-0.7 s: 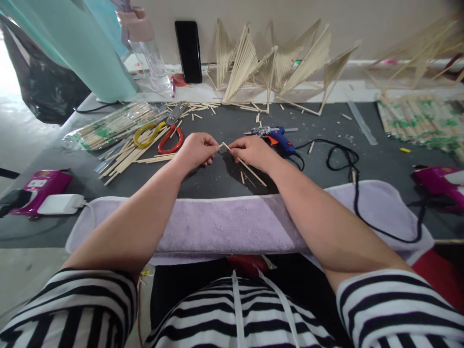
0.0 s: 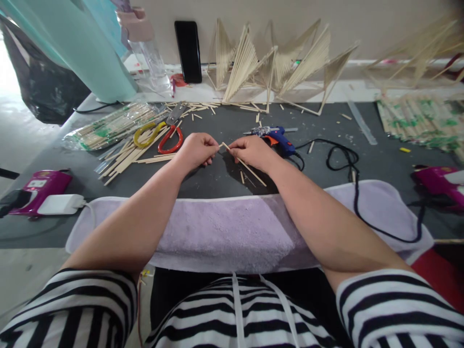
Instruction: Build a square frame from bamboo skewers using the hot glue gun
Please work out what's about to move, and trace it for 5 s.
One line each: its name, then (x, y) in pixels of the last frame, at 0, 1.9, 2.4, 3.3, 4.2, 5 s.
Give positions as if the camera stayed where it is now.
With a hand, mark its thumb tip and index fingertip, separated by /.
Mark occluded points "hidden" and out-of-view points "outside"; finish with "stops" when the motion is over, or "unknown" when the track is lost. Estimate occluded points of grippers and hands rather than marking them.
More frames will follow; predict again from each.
right hand: (230, 152)/(224, 153) (214, 136)/(203, 147) (235, 140)/(231, 142) (231, 153)/(220, 146) stops

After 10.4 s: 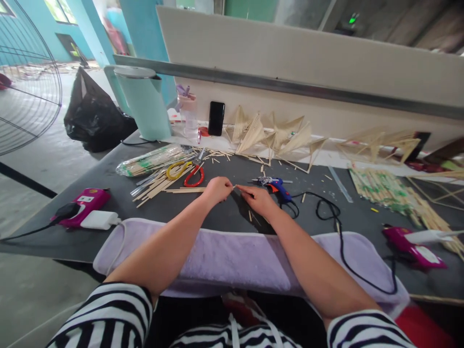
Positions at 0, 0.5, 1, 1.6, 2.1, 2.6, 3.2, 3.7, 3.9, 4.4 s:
V-shaped pair of glued bamboo skewers: (239, 189) (240, 188) (240, 188) (239, 189) (241, 188) (240, 189) (239, 188) (246, 192) (247, 192) (250, 193)
right hand: (243, 193)/(234, 187) (243, 193)/(235, 186) (243, 193)/(234, 187) (243, 193)/(235, 187) (243, 193)/(234, 187) (244, 193)/(234, 186) (243, 193)/(234, 188) (250, 184)/(243, 184) (247, 185)/(240, 188) (244, 187)/(244, 193)

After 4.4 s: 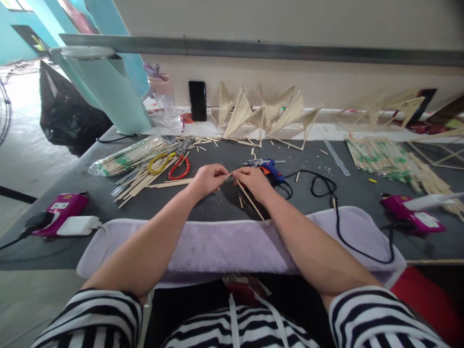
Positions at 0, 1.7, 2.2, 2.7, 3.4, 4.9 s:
single bamboo skewer: (180, 181) (180, 181) (180, 181) (180, 181) (191, 180) (197, 173)
left hand: (228, 178)/(228, 179) (285, 231)/(280, 223) (279, 229)/(277, 224) (258, 195)/(245, 204) (182, 180)/(185, 181) (199, 185)/(193, 183)

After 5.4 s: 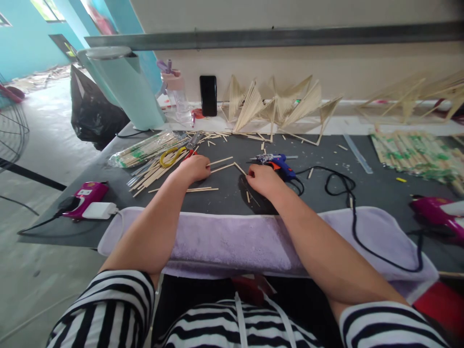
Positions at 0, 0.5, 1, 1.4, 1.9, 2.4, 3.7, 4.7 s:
single bamboo skewer: (211, 163) (215, 161) (215, 161) (215, 162) (214, 159) (217, 148) (221, 155) (222, 156)
blue hot glue gun: (278, 162) (278, 162) (278, 162) (278, 162) (269, 159) (276, 160) (283, 138) (274, 148)
left hand: (207, 171)/(207, 173) (212, 168)/(210, 169) (213, 168)/(210, 170) (212, 168)/(211, 170) (211, 164)/(210, 166) (217, 152)/(218, 152) (225, 157)/(228, 157) (224, 158)/(228, 157)
right hand: (249, 175)/(248, 178) (247, 174)/(240, 168) (246, 175)/(240, 169) (247, 174)/(240, 169) (277, 157)/(271, 155) (272, 167)/(284, 161) (272, 152)/(270, 149) (258, 156)/(261, 159)

